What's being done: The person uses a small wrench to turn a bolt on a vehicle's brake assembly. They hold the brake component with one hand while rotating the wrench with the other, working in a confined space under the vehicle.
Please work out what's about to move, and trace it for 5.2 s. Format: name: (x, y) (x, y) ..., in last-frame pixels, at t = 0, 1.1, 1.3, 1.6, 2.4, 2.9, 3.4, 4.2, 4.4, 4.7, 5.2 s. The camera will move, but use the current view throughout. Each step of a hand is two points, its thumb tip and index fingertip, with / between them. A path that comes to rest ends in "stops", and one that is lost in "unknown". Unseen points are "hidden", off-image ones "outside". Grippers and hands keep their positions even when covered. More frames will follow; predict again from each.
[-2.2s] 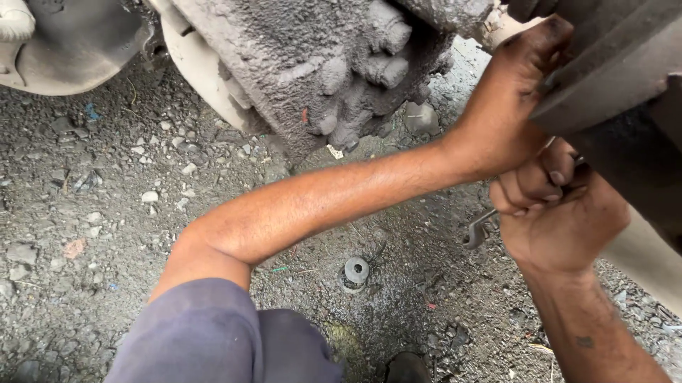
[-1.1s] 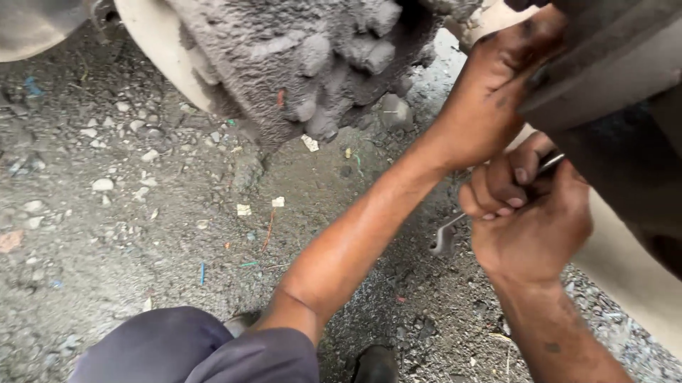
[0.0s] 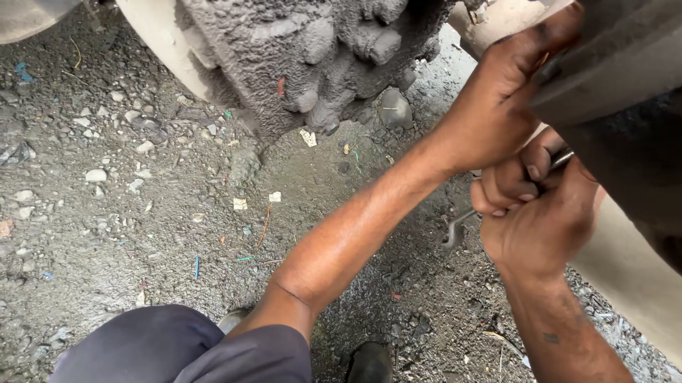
small silver offset ring wrench: (470, 213) (525, 179) (517, 176) (490, 196) (472, 217) (481, 220) (480, 220) (483, 221) (482, 223) (482, 223) (529, 176)
left hand: (578, 65)/(600, 23) (566, 87)/(607, 31) (565, 72)/(602, 38) (576, 67)/(597, 25) (573, 67)/(587, 28) (591, 68)/(606, 35) (596, 66)/(601, 38) (557, 70)/(579, 21) (555, 77)/(577, 22) (570, 79)/(586, 22) (558, 94)/(596, 19)
right hand: (612, 145)/(538, 182) (607, 117)/(557, 138) (609, 123)/(556, 148) (624, 134)/(557, 171) (593, 132)/(550, 193) (613, 133)/(556, 192) (615, 126)/(560, 186) (612, 129)/(560, 188) (615, 130)/(556, 190) (625, 136)/(553, 185) (619, 101)/(563, 136)

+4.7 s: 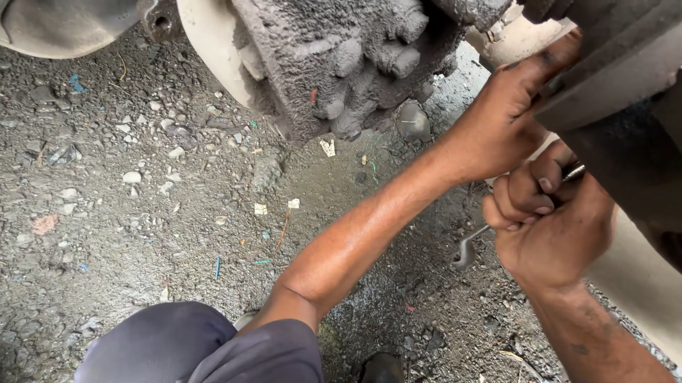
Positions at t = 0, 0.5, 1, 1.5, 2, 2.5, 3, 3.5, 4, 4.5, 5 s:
small silver offset ring wrench: (483, 229) (530, 187) (523, 180) (517, 190) (468, 216) (472, 223) (483, 219) (489, 218) (539, 186) (520, 194) (496, 216)
left hand: (571, 95)/(585, 43) (558, 109)/(590, 41) (544, 126)/(577, 61) (562, 91)/(596, 58) (591, 63)/(605, 48) (592, 48)/(588, 63) (587, 79)/(596, 46) (599, 76)/(607, 47) (561, 72)/(593, 43) (587, 76)/(601, 51) (590, 68)/(607, 56)
right hand: (619, 149)/(552, 194) (615, 117)/(564, 149) (593, 122)/(549, 144) (607, 136)/(553, 170) (604, 140)/(547, 190) (595, 141)/(553, 200) (625, 143)/(559, 198) (625, 145)/(559, 198) (612, 127)/(576, 161) (611, 129)/(586, 173) (622, 140)/(577, 191)

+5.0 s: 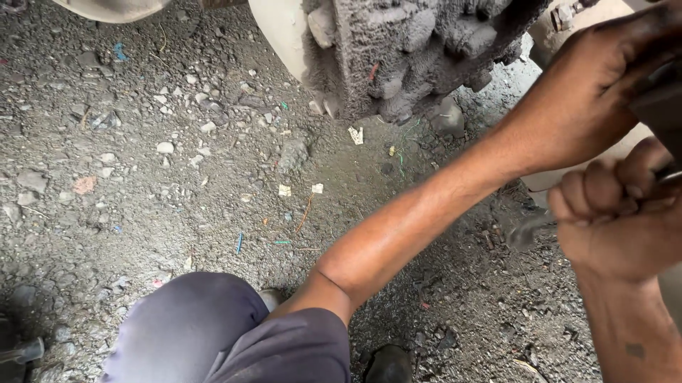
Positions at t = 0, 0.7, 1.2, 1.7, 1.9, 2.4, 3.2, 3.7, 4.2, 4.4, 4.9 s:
small silver offset ring wrench: (541, 220) (522, 220) (526, 212) (538, 214) (545, 219) (547, 227) (547, 226) (548, 229) (600, 193) (612, 185) (598, 180)
left hand: (673, 72)/outside outside outside outside outside (665, 80)/outside (652, 71)/(635, 122) (662, 63)/(631, 113) outside/(635, 133) (676, 46)/(628, 109) outside
right hand: outside/(638, 202) (675, 155)/(629, 210) (674, 146)/(627, 197) (669, 146)/(631, 195) (659, 152)/(636, 196) (668, 155)/(636, 201) outside/(638, 208) outside/(643, 203) outside/(646, 170) outside/(636, 151) outside/(633, 163)

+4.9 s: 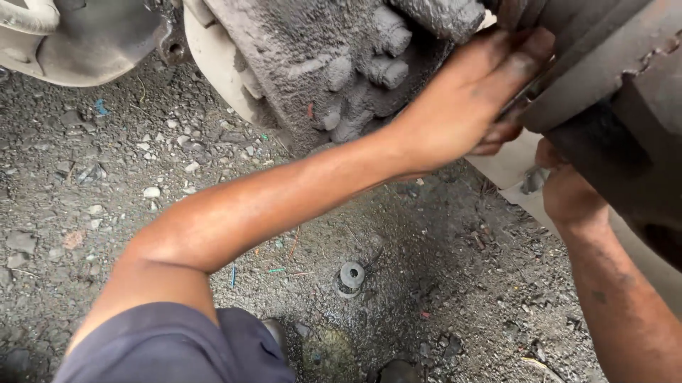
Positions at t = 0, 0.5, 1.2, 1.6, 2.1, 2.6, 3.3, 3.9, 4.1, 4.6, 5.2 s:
small silver offset ring wrench: (535, 180) (517, 182) (485, 219) (478, 219) (480, 225) (502, 214) (509, 218) (539, 187) (538, 187) (506, 201) (474, 225)
left hand: (539, 52)/(553, 68) (555, 45)/(559, 63) (578, 67)/(578, 68) (562, 54)/(550, 80) (555, 53)/(557, 82) (554, 63)/(550, 95) (557, 70)/(571, 81) (522, 78)/(545, 62) (528, 74)/(555, 55) (542, 76)/(560, 75) (560, 76)/(566, 80)
right hand: (594, 131)/(563, 160) (608, 130)/(568, 171) (617, 133)/(564, 185) (612, 136)/(557, 189) (610, 141)/(561, 196) (614, 143)/(570, 189) (610, 139)/(573, 185) (596, 128)/(575, 162) (588, 129)/(566, 163) (577, 146)/(567, 182) (591, 133)/(556, 194)

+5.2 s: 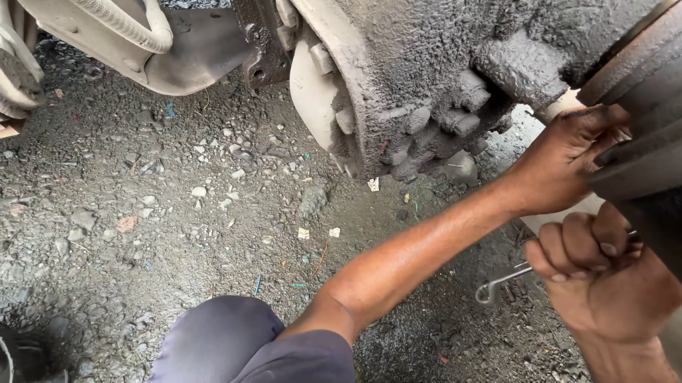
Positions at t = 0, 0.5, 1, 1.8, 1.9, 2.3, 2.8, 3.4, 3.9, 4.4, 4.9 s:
small silver offset ring wrench: (522, 271) (540, 273) (550, 265) (572, 251) (556, 250) (531, 283) (525, 288) (532, 264) (542, 273) (543, 277) (594, 251)
left hand: (627, 143)/(633, 149) (623, 133)/(637, 132) (617, 132)/(631, 127) (611, 134)/(639, 123) (619, 129)/(641, 113) (630, 150)/(627, 158) (628, 154)/(626, 155) (630, 148)/(625, 157) (623, 141)/(619, 152) (609, 141)/(621, 145) (587, 151)/(607, 136)
right hand: (659, 206)/(615, 257) (643, 218)/(630, 261) (640, 203)/(629, 239) (634, 209)/(638, 231) (609, 235)/(634, 254) (636, 237)/(623, 271) (640, 236)/(619, 268) (652, 207)/(616, 255) (635, 213)/(621, 253) (634, 212)/(619, 253) (635, 181)/(619, 219)

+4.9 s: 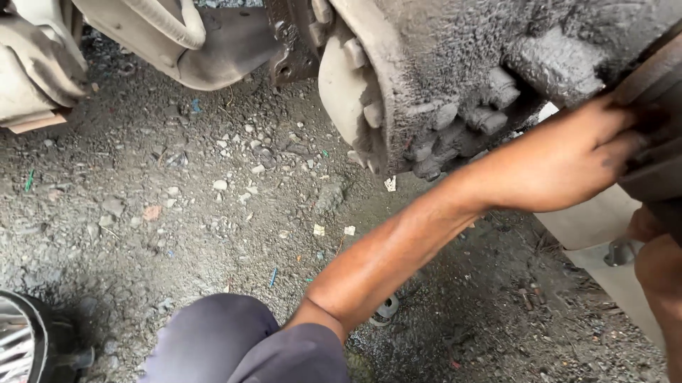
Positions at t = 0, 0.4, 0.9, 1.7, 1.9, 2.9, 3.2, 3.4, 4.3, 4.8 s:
small silver offset ring wrench: (622, 252) (592, 249) (577, 250) (558, 276) (560, 254) (530, 256) (530, 289) (534, 288) (543, 280) (538, 283)
left hand: (622, 147)/(644, 133) (645, 125)/(658, 124) (648, 137)/(659, 129) (663, 130)/(649, 150) (666, 130)/(661, 150) (665, 137)/(670, 133) (666, 138)/(677, 124) (665, 139)/(681, 126) (664, 135)/(677, 140) (664, 138)/(676, 138)
right hand: (673, 181)/(651, 220) (658, 198)/(646, 233) (681, 220)/(646, 252) outside/(659, 275) outside/(658, 258) outside/(632, 271) outside/(656, 286) outside/(656, 282) outside/(638, 272) outside/(631, 270)

